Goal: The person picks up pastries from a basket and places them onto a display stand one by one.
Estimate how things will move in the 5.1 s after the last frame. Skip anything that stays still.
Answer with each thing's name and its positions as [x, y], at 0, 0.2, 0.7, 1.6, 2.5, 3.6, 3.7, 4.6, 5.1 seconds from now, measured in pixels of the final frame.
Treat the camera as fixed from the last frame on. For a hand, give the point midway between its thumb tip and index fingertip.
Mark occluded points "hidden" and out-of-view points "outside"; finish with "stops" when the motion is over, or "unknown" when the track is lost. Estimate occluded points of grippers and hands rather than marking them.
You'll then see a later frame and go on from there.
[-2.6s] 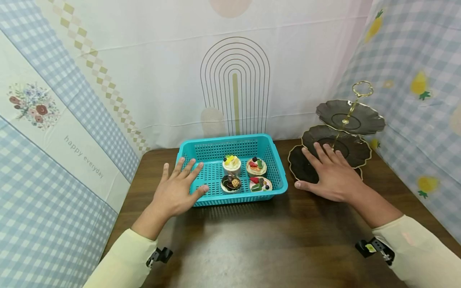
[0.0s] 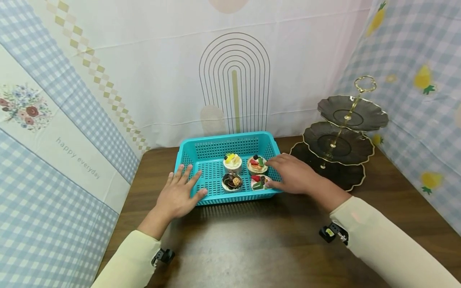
pink cream fruit tart: [261, 183] [261, 183] [261, 183] [258, 182] [258, 180] [256, 178] [256, 176] [258, 164] [266, 154]
right hand: [268, 174] [266, 175] [266, 180] [267, 184] [264, 182] [260, 177] [260, 175] [259, 164] [269, 155]

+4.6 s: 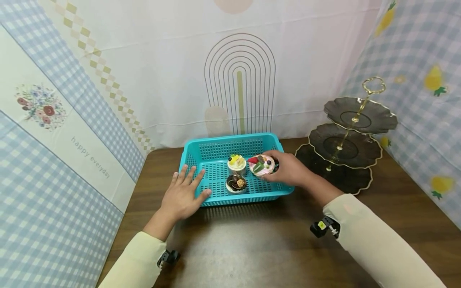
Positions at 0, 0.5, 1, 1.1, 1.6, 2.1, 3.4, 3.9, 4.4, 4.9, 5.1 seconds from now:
pink cream fruit tart: [262, 166] [271, 156] [286, 148] [290, 145] [303, 133] [318, 124] [357, 113] stops
right hand: [264, 166] [274, 157] [289, 149] [293, 145] [305, 134] [320, 124] [360, 112] [363, 112] [364, 113] [365, 112] [368, 110]

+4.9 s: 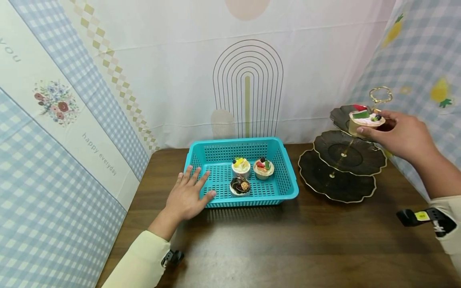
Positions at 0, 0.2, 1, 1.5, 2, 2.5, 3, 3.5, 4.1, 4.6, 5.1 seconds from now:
right hand: [373, 120] [376, 118] [378, 107] [332, 131] [306, 148] [292, 156] [282, 158] [272, 162] [266, 164] stops

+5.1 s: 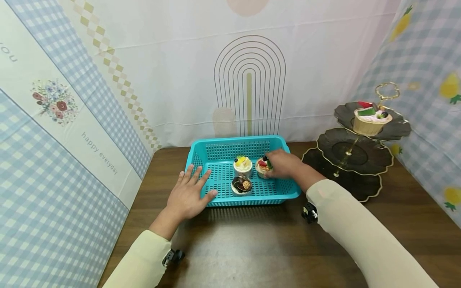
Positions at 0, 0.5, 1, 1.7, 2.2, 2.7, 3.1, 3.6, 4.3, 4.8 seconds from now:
peach cream fruit tart: [264, 167] [264, 167] [264, 166] [264, 167] [262, 165] [261, 159] [264, 153] [270, 149] [279, 148] [293, 146]
right hand: [266, 164] [267, 166] [270, 170] [270, 171] [267, 167] [264, 162] [268, 154] [274, 149] [283, 149] [297, 147]

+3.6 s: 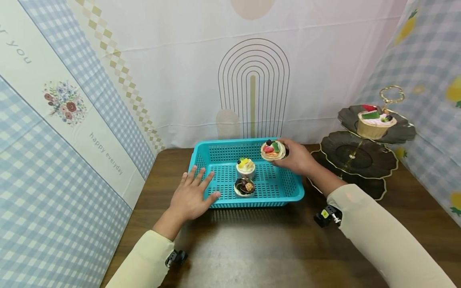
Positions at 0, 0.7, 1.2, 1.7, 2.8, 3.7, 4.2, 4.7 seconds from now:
peach cream fruit tart: [273, 151] [282, 150] [297, 149] [310, 149] [331, 148] [348, 151] [353, 154] [355, 155]
right hand: [277, 151] [286, 151] [300, 149] [313, 149] [336, 148] [351, 153] [357, 155] [360, 154]

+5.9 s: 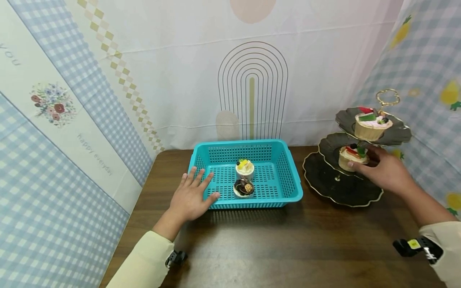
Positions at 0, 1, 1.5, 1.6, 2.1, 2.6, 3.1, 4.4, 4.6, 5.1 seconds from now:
right hand: [359, 154] [342, 158] [309, 161] [304, 162] [282, 170] [269, 176] [261, 182] [249, 187] stops

